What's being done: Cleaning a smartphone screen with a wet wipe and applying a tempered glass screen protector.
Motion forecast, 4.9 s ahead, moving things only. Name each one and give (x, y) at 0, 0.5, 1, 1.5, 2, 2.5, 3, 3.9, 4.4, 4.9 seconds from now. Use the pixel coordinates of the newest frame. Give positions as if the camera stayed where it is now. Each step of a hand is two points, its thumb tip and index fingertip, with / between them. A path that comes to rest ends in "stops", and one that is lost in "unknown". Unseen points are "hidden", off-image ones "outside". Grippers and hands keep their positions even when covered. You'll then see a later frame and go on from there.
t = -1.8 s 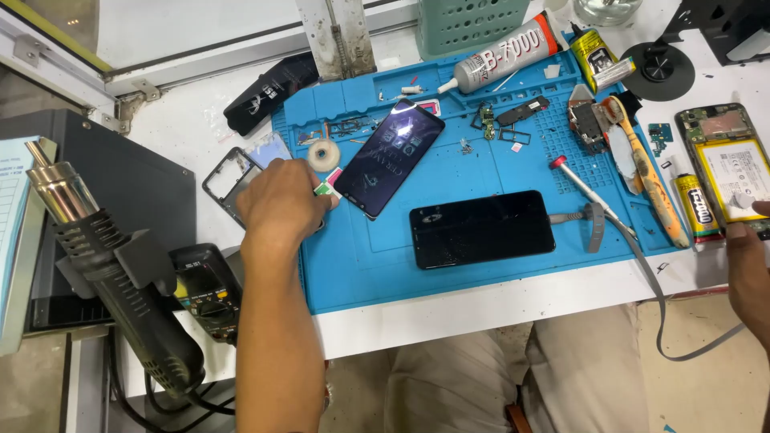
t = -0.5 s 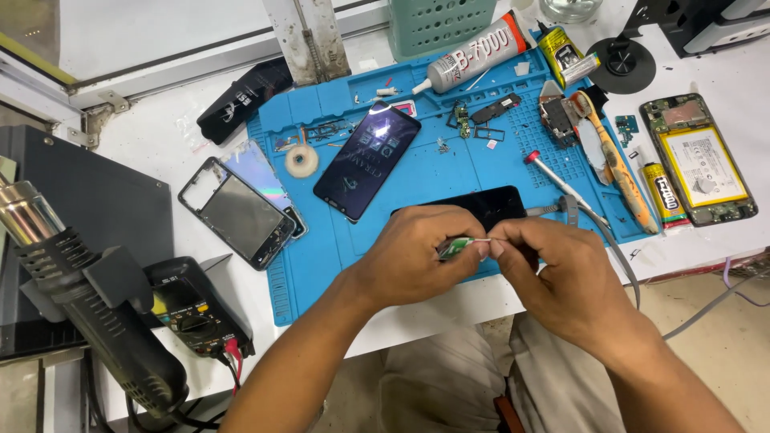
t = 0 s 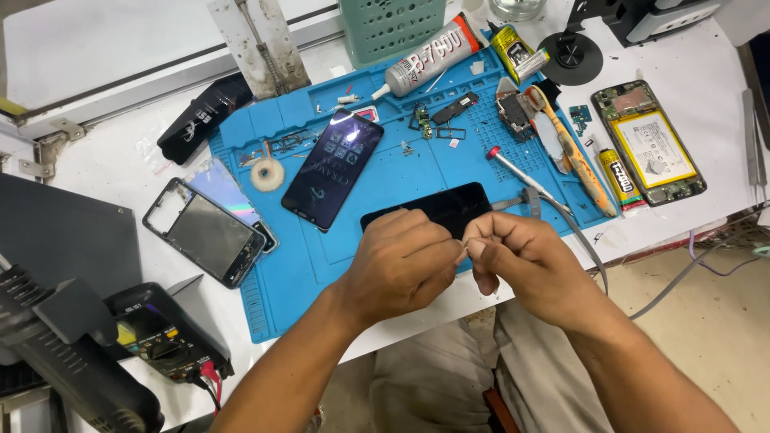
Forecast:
green and pink wipe packet: (423, 238) (420, 228) (422, 226) (428, 229) (452, 236) (458, 249) stops
torn pink packet strip: hidden (494, 240) (581, 388) hidden hidden hidden hidden hidden hidden hidden
flat gray cable: (605, 283) (605, 283) (605, 283) (617, 302) (606, 261) (640, 305) stops
left hand: (458, 247)/(451, 265) (437, 221)/(441, 216) (440, 227)/(436, 215) (442, 230)/(439, 212) (462, 244)/(459, 210) (464, 257)/(471, 233) (469, 262)/(477, 236) stops
right hand: (473, 244)/(469, 262) (509, 231)/(496, 238) (573, 377)/(568, 395) (703, 268)/(694, 252) (618, 274)/(610, 257) (491, 256)/(478, 258) (488, 257)/(475, 261) (497, 244)/(491, 257) (488, 258)/(476, 263) (487, 258)/(475, 264)

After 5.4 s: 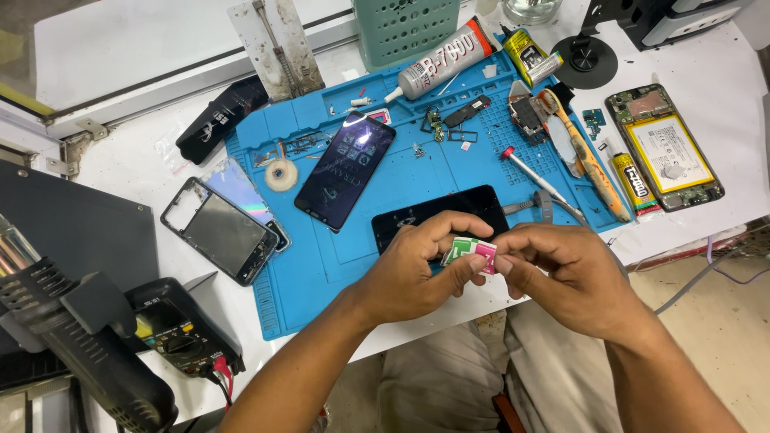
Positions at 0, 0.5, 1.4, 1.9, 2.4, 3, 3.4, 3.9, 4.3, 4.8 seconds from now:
green and pink wipe packet: (470, 253) (472, 258) (446, 228) hidden hidden hidden hidden hidden hidden hidden
small white folded wipe: hidden hidden (530, 242) (517, 239) (507, 235) (411, 251) (389, 254) (402, 250) (412, 241) (422, 245)
left hand: (481, 261)/(489, 234) (486, 267)/(493, 243) (416, 235)/(437, 227) unknown
right hand: (495, 261)/(482, 265) (493, 266)/(487, 270) (540, 244)/(530, 244) (527, 238)/(519, 234) (515, 236)/(508, 230) (423, 250)/(418, 253) (407, 263)/(394, 259) (425, 266)/(404, 250) (419, 252)/(414, 236) (432, 245)/(428, 235)

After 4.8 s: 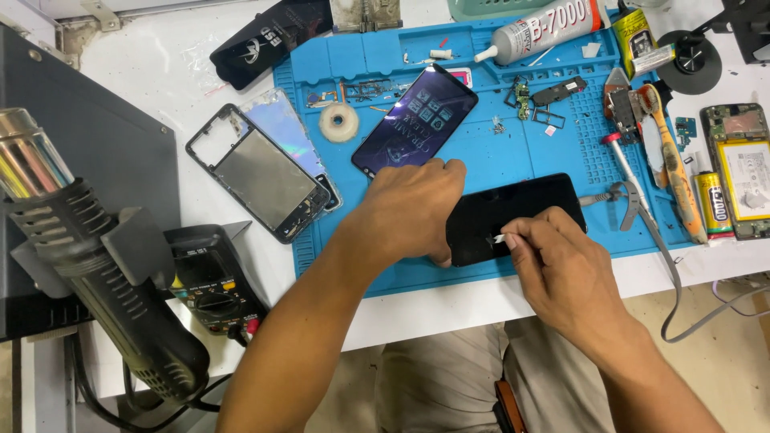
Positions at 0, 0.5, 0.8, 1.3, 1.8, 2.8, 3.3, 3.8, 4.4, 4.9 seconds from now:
small white folded wipe: (499, 238) (502, 223) (475, 245) (473, 238) (463, 246) (498, 245) (470, 248) (469, 248) (482, 245) (556, 229)
left hand: (443, 269)/(443, 200) (441, 266)/(444, 199) (443, 263)/(445, 196) (438, 258)/(440, 201) (438, 257)/(439, 202) (437, 256)/(442, 196) (435, 255)/(441, 194) (438, 257)/(438, 200) stops
right hand: (513, 241)/(508, 228) (513, 227)/(513, 224) (489, 261)/(479, 256) (488, 261)/(474, 238) (478, 269)/(467, 242) (509, 243)/(509, 248) (486, 265)/(476, 258) (485, 276)/(470, 249) (493, 276)/(484, 244) (563, 256)/(552, 228)

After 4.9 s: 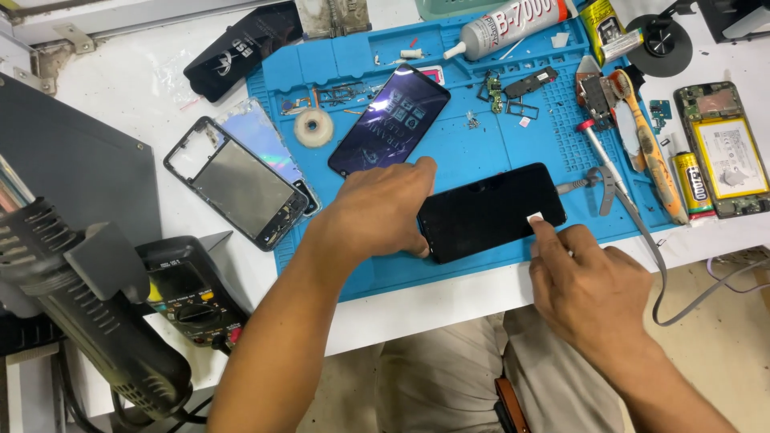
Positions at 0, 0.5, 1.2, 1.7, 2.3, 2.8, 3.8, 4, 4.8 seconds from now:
small white folded wipe: (534, 219) (485, 236) (437, 244) (548, 219) (438, 236) (545, 204) (495, 214) (553, 199) (503, 206)
right hand: (543, 246)/(530, 218) (500, 247)/(491, 236) (453, 268)/(438, 244) (568, 246)/(549, 216) (455, 269)/(440, 233) (568, 240)/(546, 201) (510, 244)/(503, 223) (564, 225)/(555, 196) (515, 237)/(507, 208)

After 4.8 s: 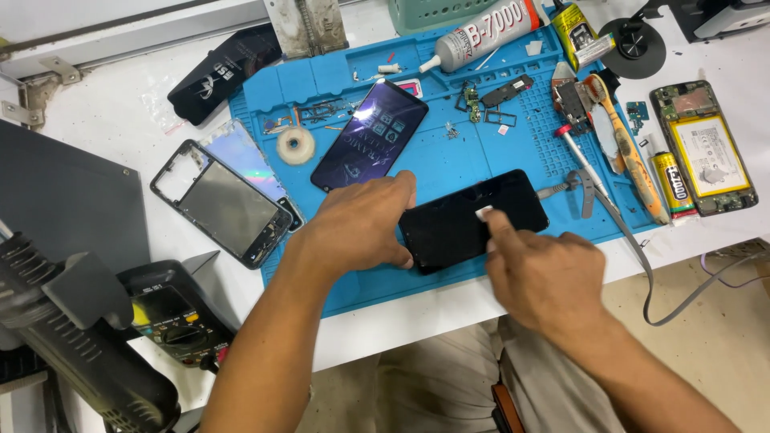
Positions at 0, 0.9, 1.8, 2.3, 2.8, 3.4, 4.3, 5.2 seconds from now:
small white folded wipe: (484, 213) (531, 225) (495, 233) (543, 218) (416, 251) (459, 230) (442, 221) (449, 214)
left hand: (406, 269)/(401, 214) (407, 269)/(401, 216) (408, 269)/(403, 214) (407, 269)/(402, 214) (409, 265)/(399, 214) (404, 266)/(401, 215) (395, 256)/(405, 211) (393, 258)/(403, 212)
right hand: (496, 243)/(488, 214) (551, 255)/(534, 222) (510, 268)/(497, 230) (553, 256)/(545, 215) (436, 292)/(418, 250) (471, 264)/(462, 229) (454, 257)/(445, 220) (458, 233)/(454, 221)

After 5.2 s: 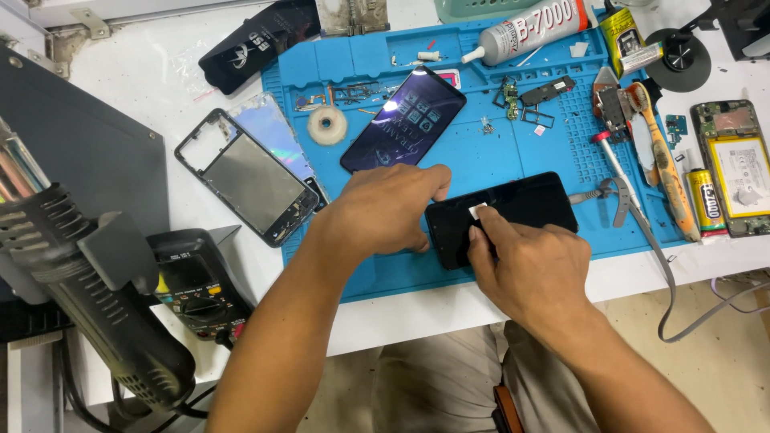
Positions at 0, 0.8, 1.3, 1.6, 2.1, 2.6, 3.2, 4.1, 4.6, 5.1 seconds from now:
left hand: (418, 249)/(432, 204) (414, 249)/(432, 203) (416, 248)/(431, 204) (417, 248)/(432, 203) (425, 239)/(421, 207) (423, 232)/(404, 217) (424, 225)/(400, 217) (426, 242)/(403, 220) (413, 226)/(403, 219) (423, 237)/(405, 216)
right hand: (486, 230)/(482, 218) (494, 217)/(492, 214) (487, 221)/(481, 213) (490, 216)/(482, 213) (459, 220)/(460, 216) (474, 208)/(478, 205) (446, 211)/(450, 209) (527, 181)/(528, 180) (441, 210)/(448, 212) (557, 177)/(557, 176)

